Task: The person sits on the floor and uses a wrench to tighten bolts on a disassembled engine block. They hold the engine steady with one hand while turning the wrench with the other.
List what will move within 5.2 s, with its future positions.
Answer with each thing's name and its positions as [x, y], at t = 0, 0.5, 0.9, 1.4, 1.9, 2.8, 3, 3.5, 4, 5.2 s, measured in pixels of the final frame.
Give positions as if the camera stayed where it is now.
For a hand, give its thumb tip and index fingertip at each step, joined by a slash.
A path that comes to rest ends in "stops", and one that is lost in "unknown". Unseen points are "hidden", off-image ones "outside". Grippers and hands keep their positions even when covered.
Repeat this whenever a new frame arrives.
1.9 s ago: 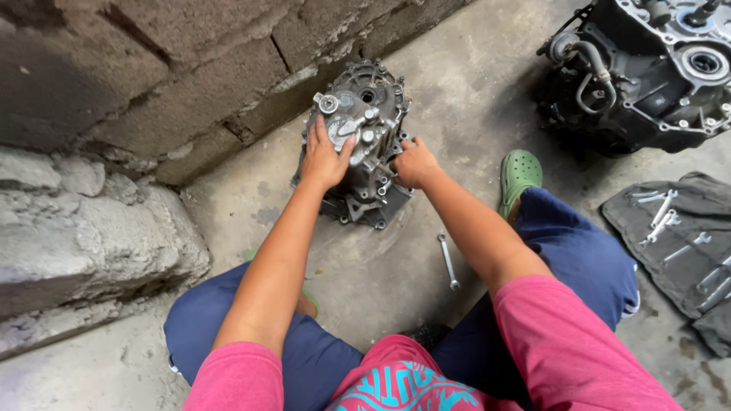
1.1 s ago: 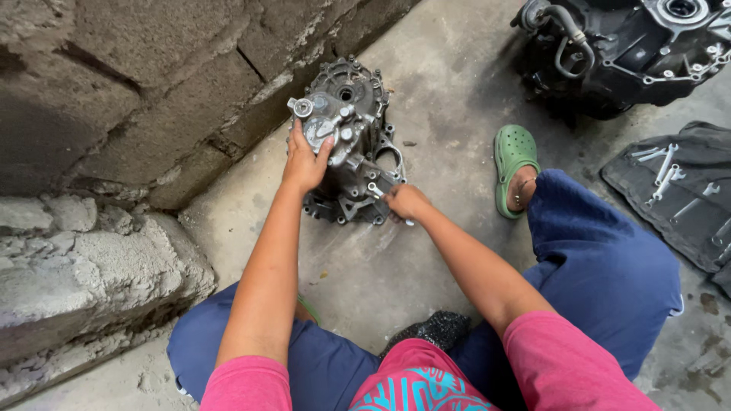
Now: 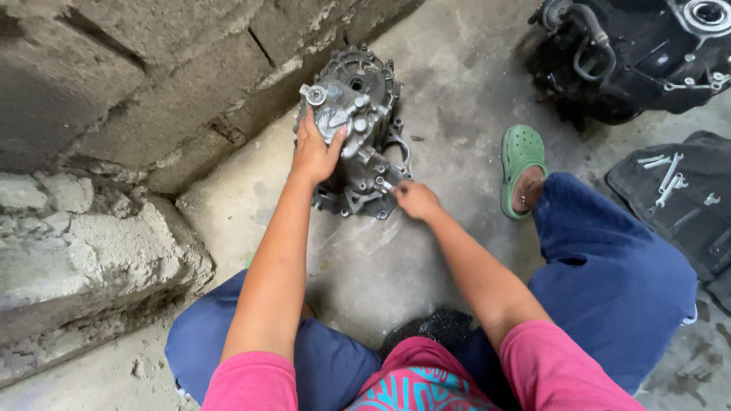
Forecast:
silver combination wrench: [399, 193] [401, 179] [404, 169] [398, 199] [393, 204] [406, 177] [401, 190] [397, 202] [402, 164] [402, 165]
right hand: [388, 186]/[396, 190] [391, 181]/[394, 180] [393, 178]/[397, 172] [387, 189]/[395, 199] [379, 190]/[384, 204] [393, 179]/[399, 174] [386, 185]/[389, 192] [386, 188]/[394, 195] [396, 174]/[396, 165] [392, 174]/[399, 164]

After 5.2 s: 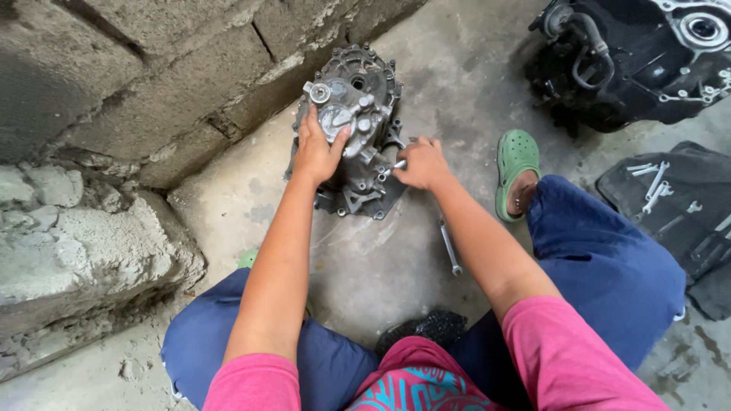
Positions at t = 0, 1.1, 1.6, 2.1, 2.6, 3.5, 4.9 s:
silver combination wrench: [401, 164] [392, 201] [402, 172] [407, 146] [394, 177] [372, 227] [350, 215]
left hand: [351, 127]/[309, 100] [352, 124]/[309, 97] [350, 126]/[308, 99] [327, 98]/[283, 78] [326, 93]/[312, 82] [317, 134]/[288, 130] [365, 199]/[350, 219]
right hand: [391, 173]/[398, 163] [378, 188]/[379, 201] [391, 177]/[400, 170] [394, 147]/[403, 156] [372, 129]/[388, 129] [370, 218]/[365, 220] [352, 203]/[325, 203]

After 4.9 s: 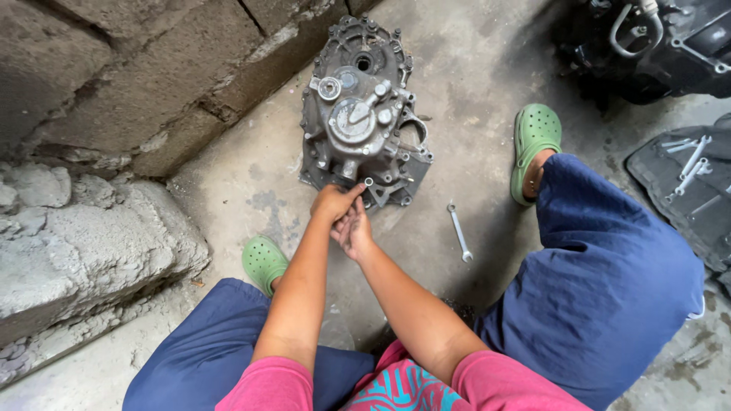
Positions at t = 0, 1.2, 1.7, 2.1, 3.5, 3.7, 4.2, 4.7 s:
silver combination wrench: [354, 199] [351, 203] [383, 195] [380, 195] [381, 204] [378, 206] [362, 199] [382, 205]
left hand: [370, 181]/[354, 203] [370, 183]/[358, 211] [381, 174]/[396, 205] [339, 177]/[314, 178] [319, 218]/[308, 196] [323, 224]/[312, 201] [324, 235]/[313, 209] [323, 236]/[312, 213]
right hand: [356, 186]/[328, 186] [346, 192]/[322, 203] [379, 190]/[383, 211] [381, 198]/[380, 210] [379, 206]/[374, 213] [374, 209]/[369, 215] [348, 197]/[340, 206] [381, 207]/[378, 218]

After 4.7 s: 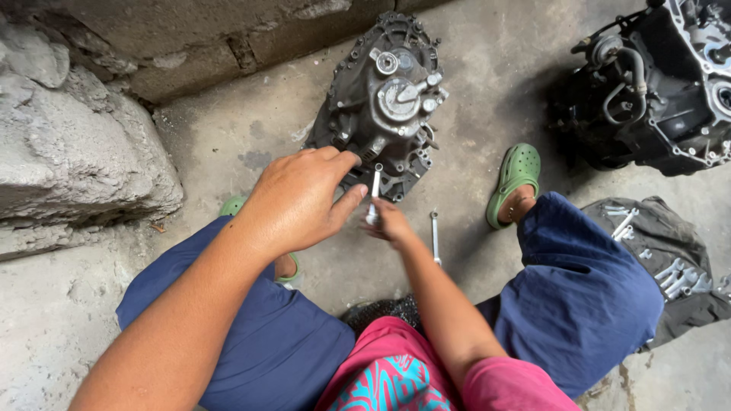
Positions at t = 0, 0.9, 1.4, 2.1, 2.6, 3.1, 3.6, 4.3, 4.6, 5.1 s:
silver combination wrench: [375, 194] [364, 196] [366, 189] [364, 188] [396, 182] [364, 181] [355, 173] [387, 178] [376, 183] [377, 181]
left hand: [360, 191]/[351, 167] [367, 184]/[358, 157] [364, 188]/[356, 159] [361, 186]/[353, 158] [369, 189]/[361, 161] [362, 189]/[357, 160] [362, 191]/[355, 163] [368, 181]/[362, 153] [361, 177]/[353, 149] [354, 180]/[345, 154]
right hand: [374, 196]/[367, 206] [361, 197]/[350, 204] [358, 188]/[347, 187] [360, 185]/[348, 190] [395, 180]/[392, 192] [358, 177]/[341, 182] [341, 167]/[329, 171] [385, 172]/[380, 182] [373, 178]/[365, 181] [374, 175]/[367, 179]

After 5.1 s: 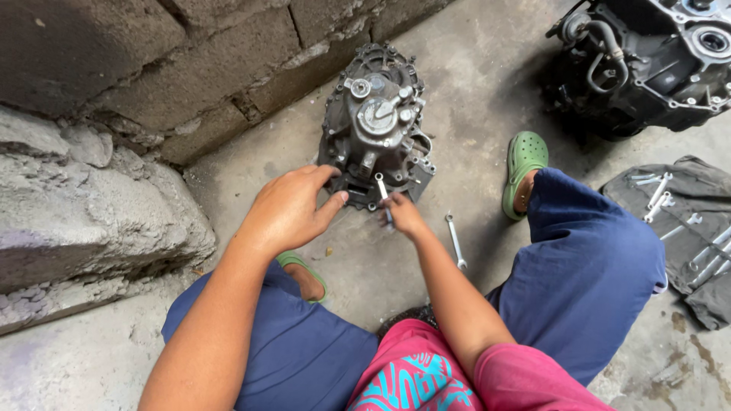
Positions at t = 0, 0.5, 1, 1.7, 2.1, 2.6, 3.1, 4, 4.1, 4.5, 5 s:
silver combination wrench: [385, 199] [362, 196] [398, 191] [375, 204] [364, 198] [401, 189] [377, 206] [370, 202] [393, 201] [398, 191] [383, 205]
right hand: [381, 193]/[375, 199] [360, 187]/[354, 187] [392, 190]/[393, 199] [374, 197]/[367, 202] [363, 192]/[348, 195] [396, 185]/[406, 192] [374, 199]/[366, 207] [366, 193]/[355, 202] [383, 198]/[378, 207] [395, 189]/[400, 203] [380, 195]/[374, 196]

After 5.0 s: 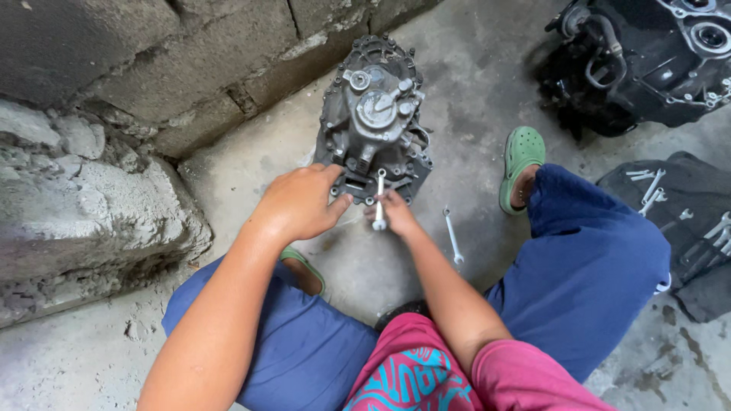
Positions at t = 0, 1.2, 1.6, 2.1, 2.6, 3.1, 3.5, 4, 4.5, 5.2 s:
silver combination wrench: [379, 200] [396, 184] [386, 193] [363, 190] [399, 188] [385, 190] [365, 193] [394, 192] [392, 190] [361, 187]
right hand: [376, 190]/[371, 191] [394, 183]/[396, 192] [384, 192]/[378, 198] [355, 182]/[343, 186] [402, 187]/[405, 191] [383, 188]/[379, 192] [358, 188]/[349, 190] [395, 195]/[395, 194] [393, 190]/[393, 193] [357, 181]/[330, 187]

